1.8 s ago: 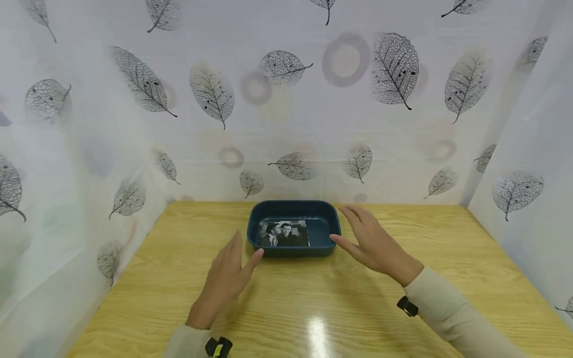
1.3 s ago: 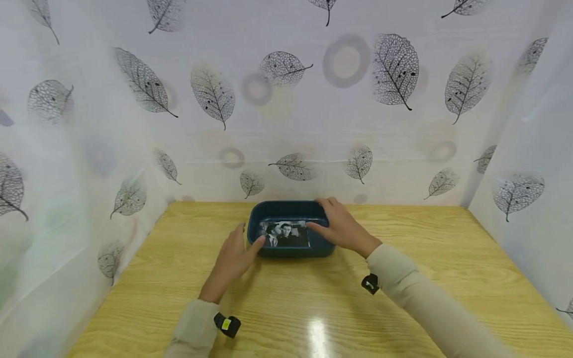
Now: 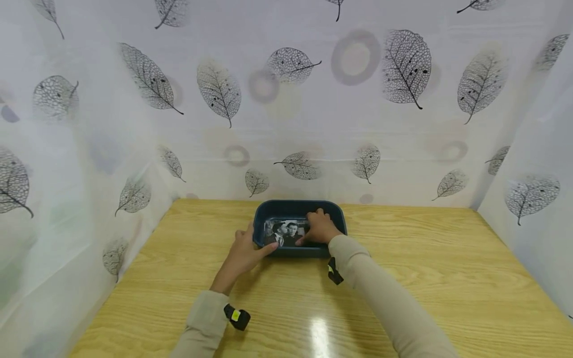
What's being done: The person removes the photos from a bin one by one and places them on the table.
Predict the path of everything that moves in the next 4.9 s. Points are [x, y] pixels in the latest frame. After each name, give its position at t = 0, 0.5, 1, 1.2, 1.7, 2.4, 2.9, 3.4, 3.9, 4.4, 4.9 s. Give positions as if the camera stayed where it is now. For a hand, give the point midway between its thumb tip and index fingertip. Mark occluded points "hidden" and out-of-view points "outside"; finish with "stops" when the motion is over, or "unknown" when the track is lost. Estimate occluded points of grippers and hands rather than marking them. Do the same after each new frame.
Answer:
black-and-white photo of two men: [289, 234] [289, 232] [290, 230] [291, 229] [297, 226] [313, 213] [348, 210] [377, 219] [382, 237] [380, 243] [380, 243]
right hand: [300, 232] [302, 231] [305, 224] [306, 221] [311, 214] [328, 200] [364, 196] [393, 208] [397, 224] [394, 232] [394, 235]

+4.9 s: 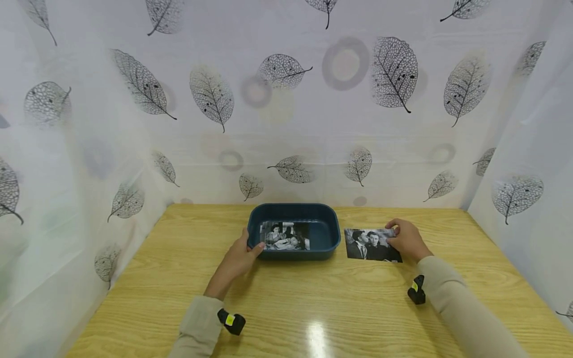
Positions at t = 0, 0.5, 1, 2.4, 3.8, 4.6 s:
right hand: [387, 236] [386, 237] [387, 233] [309, 216] [300, 231] [306, 220]

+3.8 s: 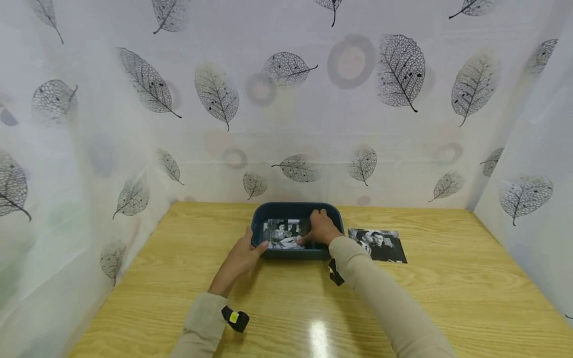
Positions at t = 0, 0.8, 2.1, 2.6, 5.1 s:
black-and-white photo of a seated couple: [290, 234] [292, 231] [332, 213] [379, 220] [436, 259]
right hand: [304, 231] [310, 220] [351, 200] [398, 207] [458, 249]

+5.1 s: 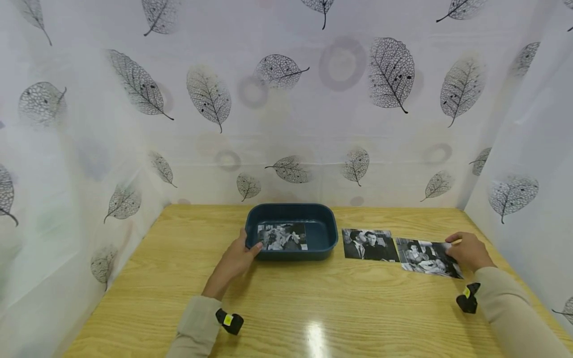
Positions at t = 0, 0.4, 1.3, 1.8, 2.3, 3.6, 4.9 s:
right hand: [449, 247] [447, 244] [355, 199] [310, 213] [297, 228] [298, 232] [305, 223]

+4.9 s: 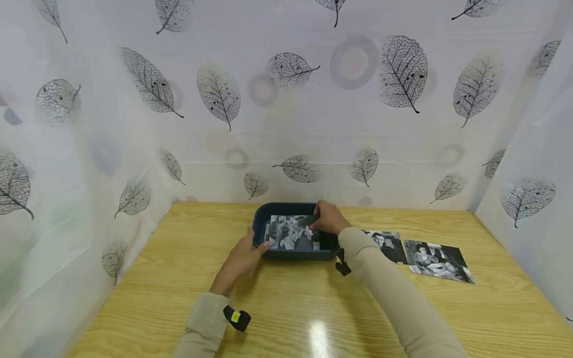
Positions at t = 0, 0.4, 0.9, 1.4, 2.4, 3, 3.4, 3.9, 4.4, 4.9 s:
black-and-white photo of a group: [294, 233] [297, 229] [307, 224] [317, 224] [318, 275] [316, 289] stops
right hand: [312, 222] [315, 217] [323, 210] [336, 212] [341, 261] [337, 276] [335, 279] [334, 281] [336, 269] [319, 230]

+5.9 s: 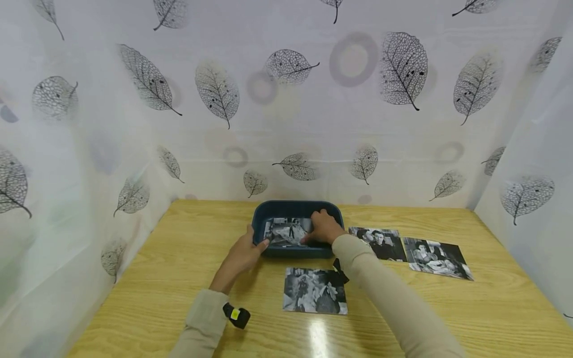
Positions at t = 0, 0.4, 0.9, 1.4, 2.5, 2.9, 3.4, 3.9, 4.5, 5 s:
black-and-white photo of a standing figure: [290, 232] [292, 231] [295, 229] [299, 225] [324, 219] [346, 236] [373, 261] [381, 283] stops
right hand: [306, 234] [307, 230] [315, 219] [315, 211] [344, 207] [365, 221] [390, 246] [399, 268] [396, 274] [396, 274]

